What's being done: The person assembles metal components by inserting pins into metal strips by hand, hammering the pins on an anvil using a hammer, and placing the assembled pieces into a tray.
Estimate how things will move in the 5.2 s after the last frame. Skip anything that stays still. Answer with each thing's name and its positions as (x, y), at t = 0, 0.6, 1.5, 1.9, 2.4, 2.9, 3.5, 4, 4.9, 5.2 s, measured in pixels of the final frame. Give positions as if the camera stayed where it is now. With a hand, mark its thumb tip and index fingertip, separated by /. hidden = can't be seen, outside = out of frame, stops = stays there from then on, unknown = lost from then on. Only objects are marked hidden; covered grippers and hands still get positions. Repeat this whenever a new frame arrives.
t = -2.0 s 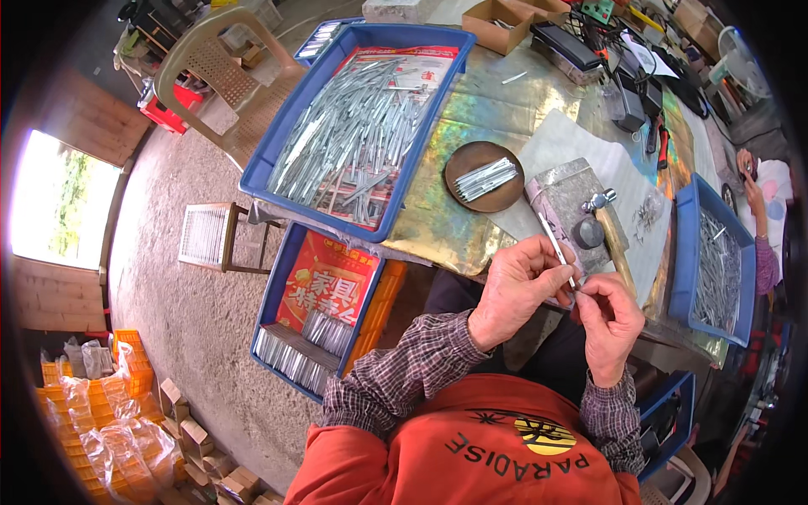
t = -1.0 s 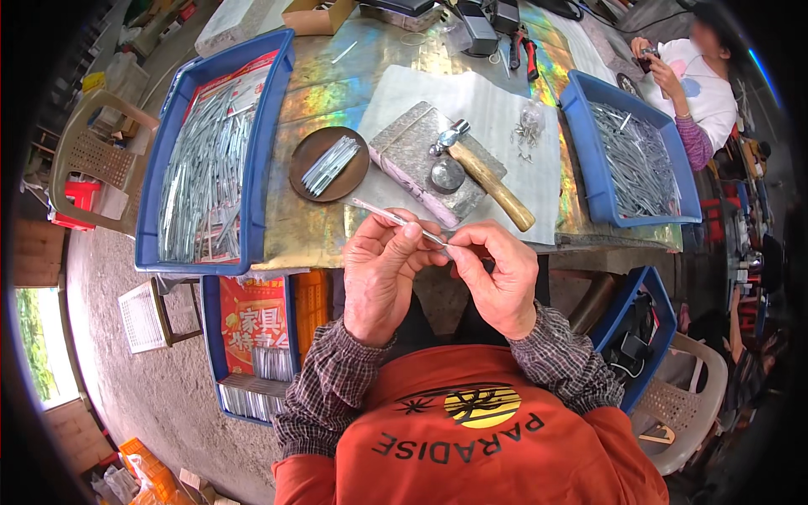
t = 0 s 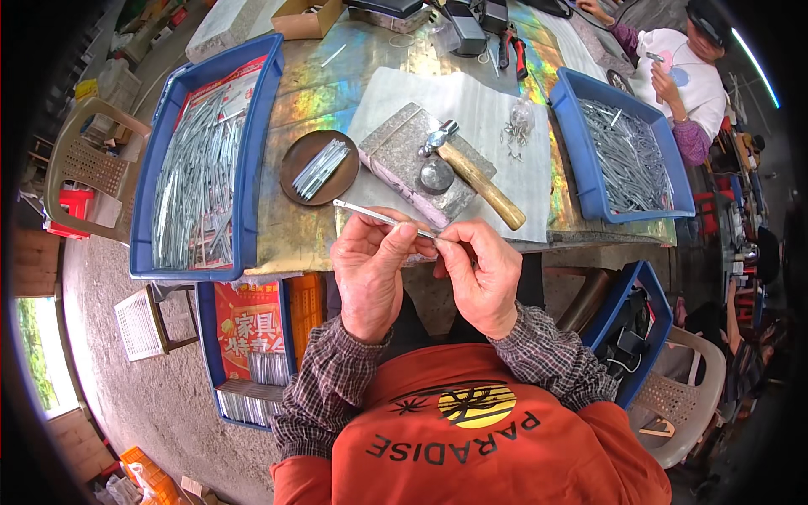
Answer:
ball-peen hammer with wooden handle: (471, 170) (471, 170) (471, 170) (471, 170) (471, 170) (471, 170) (471, 170) (471, 170) (578, 195) (514, 185)
thin silver metal strip: (385, 218) (387, 220) (393, 204) (388, 171) (407, 158) (436, 165) (444, 179) (444, 188) stops
left hand: (406, 227)/(401, 217) (410, 227)/(406, 215) (410, 213)/(410, 203) (405, 179)/(407, 170) (417, 166)/(417, 158) (426, 177)/(429, 160) (427, 181)/(434, 162) (426, 176)/(428, 163) stops
right hand: (443, 239)/(445, 242) (441, 236)/(441, 239) (439, 227)/(445, 226) (458, 214)/(464, 213) (470, 218)/(475, 215) (454, 171)/(460, 144) (443, 198)/(449, 190) (454, 217)/(464, 193) (556, 245)/(572, 220) (531, 232)/(540, 216)

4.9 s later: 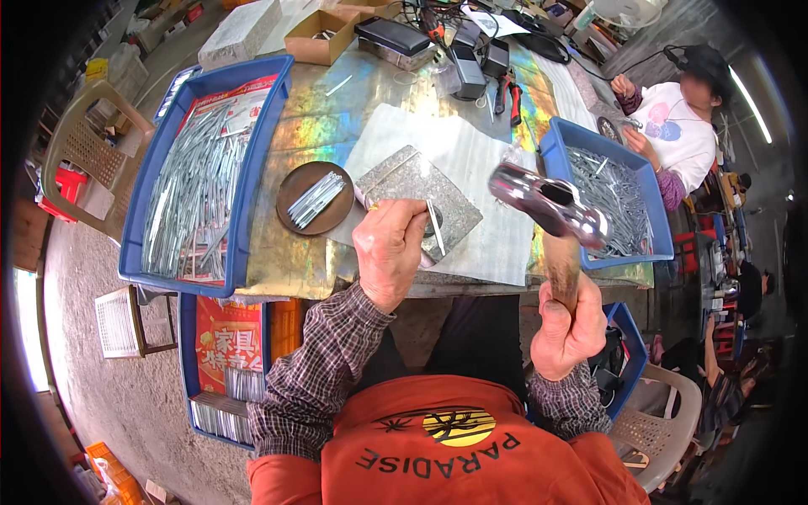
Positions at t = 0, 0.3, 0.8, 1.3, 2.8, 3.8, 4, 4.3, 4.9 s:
ball-peen hammer with wooden handle: (559, 246) (500, 234) (490, 230) (483, 221) (466, 220) stops
thin silver metal strip: (437, 227) (437, 229) (436, 232) (382, 216) (428, 285) (321, 195) hidden hidden hidden
left hand: (424, 217)/(422, 209) (422, 216)/(424, 207) (421, 220)/(423, 209) (396, 203)/(398, 201) (414, 296)/(421, 281) (314, 218)/(317, 216) (239, 221)/(243, 216) (177, 226)/(179, 224) (206, 246)/(200, 242)
right hand: (535, 291)/(551, 269) (512, 278)/(522, 263) (505, 276)/(514, 269) (497, 252)/(508, 236) (433, 277)/(427, 279) (444, 285)/(435, 275) (442, 281)/(434, 276) (437, 284)/(430, 277) (429, 284)/(424, 278)

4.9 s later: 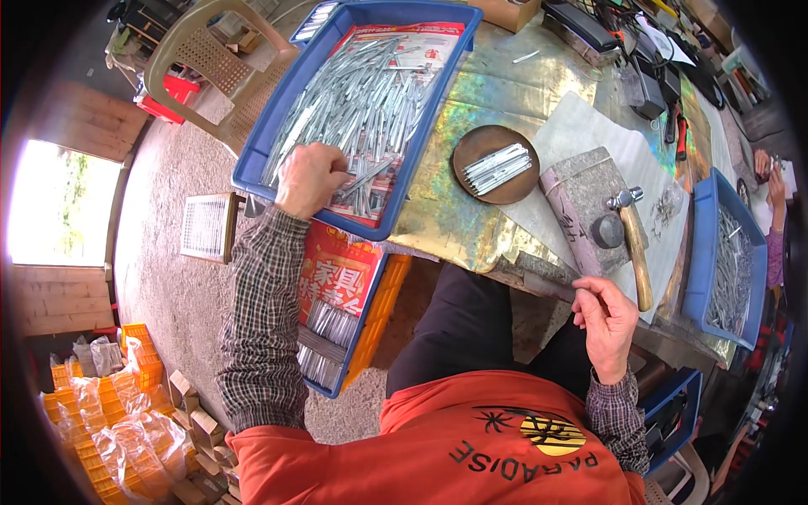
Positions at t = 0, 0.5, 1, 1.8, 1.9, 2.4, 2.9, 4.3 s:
thin silver metal strip: hidden hidden hidden (421, 150) (444, 160) (515, 173) (543, 198) (568, 240)
left hand: (347, 176)/(340, 170) (358, 177)/(352, 172) (347, 167)/(346, 162) (424, 166)/(425, 158) (446, 177)/(448, 168) (519, 203)/(522, 194) (552, 219)/(555, 216) (579, 258)/(579, 248)
right hand: (580, 292)/(577, 284) (578, 290)/(573, 283) (617, 299)/(613, 290) (654, 248)/(653, 239) (653, 246)/(651, 238) (647, 243)/(650, 239) (658, 267)/(662, 261) (590, 288)/(599, 283)

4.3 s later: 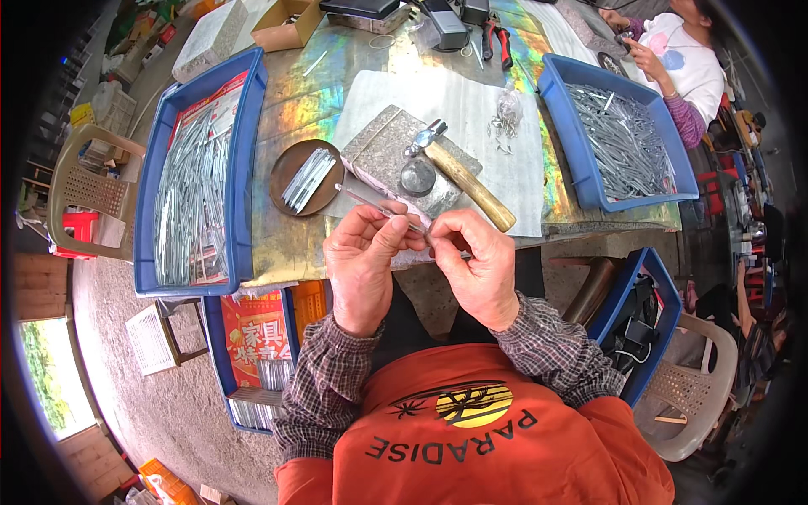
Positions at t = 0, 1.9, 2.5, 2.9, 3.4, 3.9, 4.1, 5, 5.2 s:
ball-peen hammer with wooden handle: (462, 175) (462, 175) (462, 175) (462, 175) (457, 168) (483, 184) (521, 184) (470, 190) (484, 178)
thin silver metal strip: (380, 210) (406, 162) (407, 173) (421, 182) (428, 187) (431, 186) (431, 187) (434, 193) (426, 184)
left hand: (399, 220)/(397, 211) (405, 170)/(403, 159) (407, 177)/(410, 160) (406, 179)/(409, 158) (409, 176)/(409, 164) (416, 176)/(411, 168) (413, 174)/(410, 167) (413, 178)/(411, 169) (408, 172)/(406, 165)
right hand: (433, 240)/(435, 231) (457, 221)/(460, 216) (411, 185)/(416, 172) (428, 213)/(426, 195) (476, 207)/(475, 169) (507, 220)/(515, 193) (534, 240)/(551, 204) (496, 226)/(500, 193) (509, 215)/(513, 188)

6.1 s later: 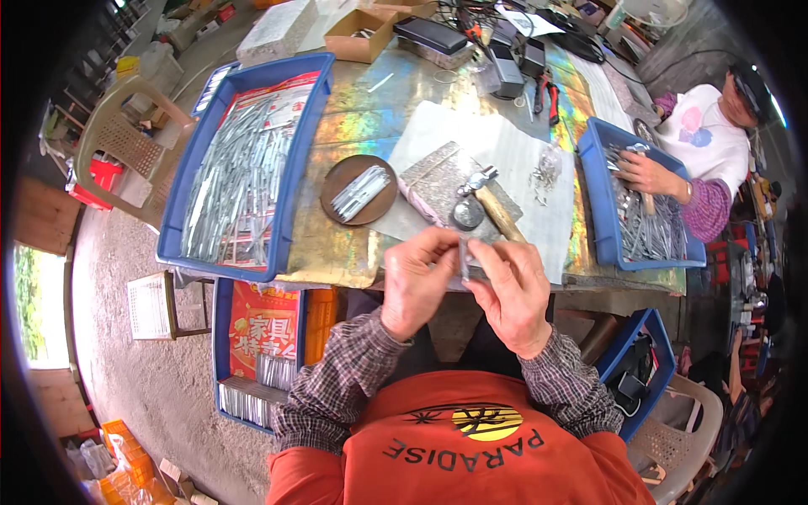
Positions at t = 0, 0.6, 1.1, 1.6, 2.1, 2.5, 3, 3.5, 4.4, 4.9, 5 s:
thin silver metal strip: (463, 260) (475, 267) (397, 213) (369, 185) hidden hidden hidden hidden hidden hidden hidden
left hand: (456, 249)/(460, 240) (460, 276)/(464, 259) (384, 236)/(385, 224) (354, 207)/(356, 204) (261, 214)/(260, 210) (264, 219)/(264, 221) (259, 209)/(260, 202) (241, 207)/(241, 199) (232, 206)/(230, 200) (228, 201)/(226, 196) (229, 197)/(229, 189)
right hand: (475, 275)/(485, 237) (470, 268)/(474, 260) (471, 271)/(469, 251) (467, 283)/(465, 274) (469, 283)/(466, 275) (466, 286)/(464, 277) (495, 283)/(494, 274) (560, 230)/(561, 226) (547, 212)/(545, 212) (553, 221)/(557, 217) (555, 226)/(560, 223)

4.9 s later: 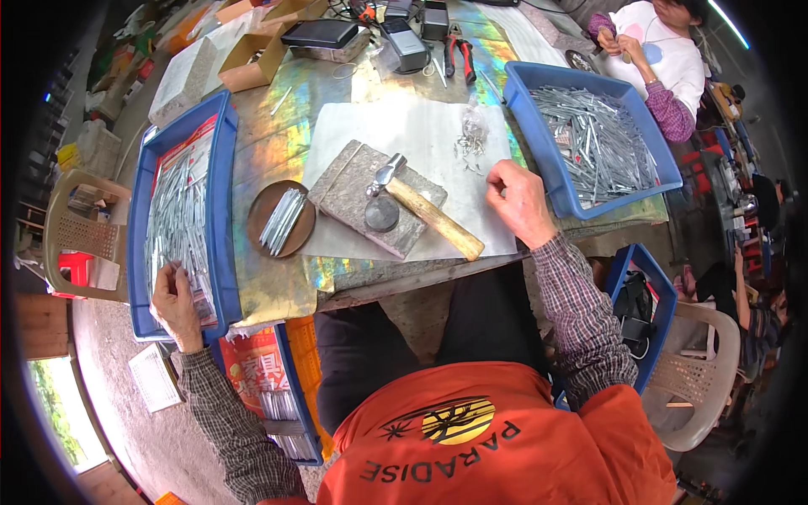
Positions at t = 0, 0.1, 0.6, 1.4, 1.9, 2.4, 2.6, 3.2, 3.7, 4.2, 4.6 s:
thin silver metal strip: hidden (162, 255) (291, 212) (344, 203) (360, 236) (365, 242) (363, 245) (357, 245) (340, 201) (356, 197) (375, 197)
left hand: (178, 269)/(176, 263) (177, 265)/(175, 257) (300, 213)/(303, 201) (358, 207)/(352, 198) (369, 242)/(370, 227) (373, 248)/(373, 235) (374, 249)/(374, 237) (372, 249)/(374, 239) (356, 202)/(354, 196) (368, 203)/(366, 196) (375, 212)/(371, 200)
right hand: (493, 186)/(497, 181) (497, 191)/(501, 187) (498, 201)/(492, 194) (462, 238)/(462, 232) (416, 256)/(417, 253) (419, 260)/(422, 258) (420, 258)/(424, 261) (412, 252)/(415, 251) (427, 250)/(432, 243) (426, 249)/(431, 242) (380, 204)/(375, 172)

